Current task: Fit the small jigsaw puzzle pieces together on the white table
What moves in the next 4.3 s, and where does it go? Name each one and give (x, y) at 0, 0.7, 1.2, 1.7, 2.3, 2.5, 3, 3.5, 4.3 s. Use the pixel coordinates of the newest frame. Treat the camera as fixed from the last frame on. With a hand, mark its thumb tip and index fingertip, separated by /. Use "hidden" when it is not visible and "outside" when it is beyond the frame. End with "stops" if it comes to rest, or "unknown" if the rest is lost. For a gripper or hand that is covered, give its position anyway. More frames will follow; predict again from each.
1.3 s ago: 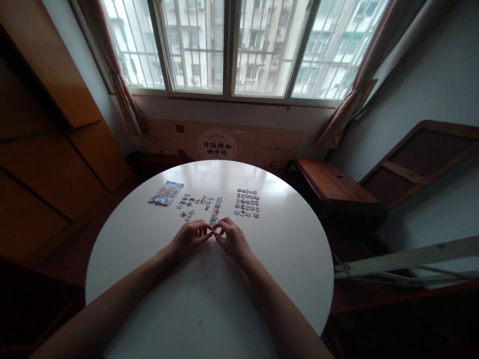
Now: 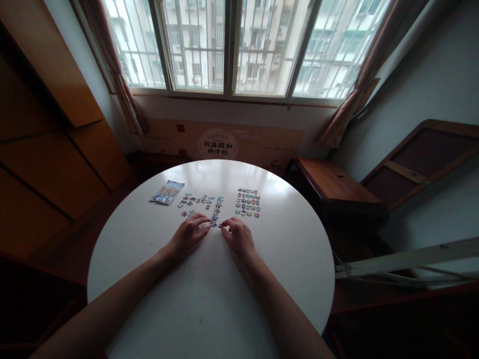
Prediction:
left hand: (209, 228)/(213, 223) (212, 233)/(217, 229) (212, 234)/(219, 231) (212, 234)/(219, 232) (212, 236)/(219, 230) (213, 238)/(221, 230) (212, 239)/(220, 231) stops

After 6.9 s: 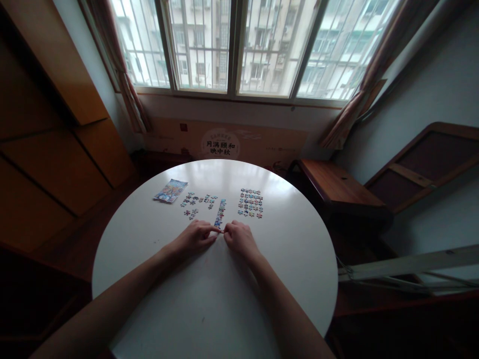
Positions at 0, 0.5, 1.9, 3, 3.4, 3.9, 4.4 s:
left hand: (215, 237)/(221, 233) (215, 238)/(221, 233) (215, 237)/(221, 233) (215, 238)/(221, 233) (215, 238)/(221, 231) (215, 238)/(219, 232) (215, 238)/(209, 240)

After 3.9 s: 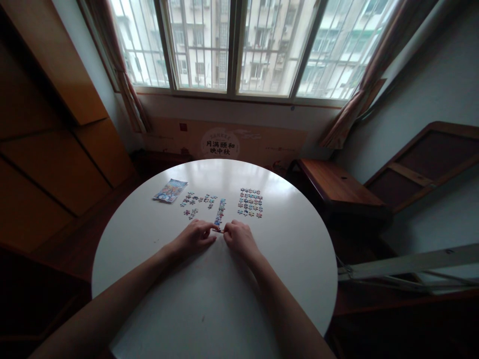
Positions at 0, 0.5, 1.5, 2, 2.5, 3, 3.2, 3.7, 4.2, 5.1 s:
left hand: (214, 238)/(219, 231) (215, 238)/(209, 240) (215, 238)/(208, 241) (216, 238)/(209, 241) (215, 238)/(208, 241) (211, 228)/(201, 237) stops

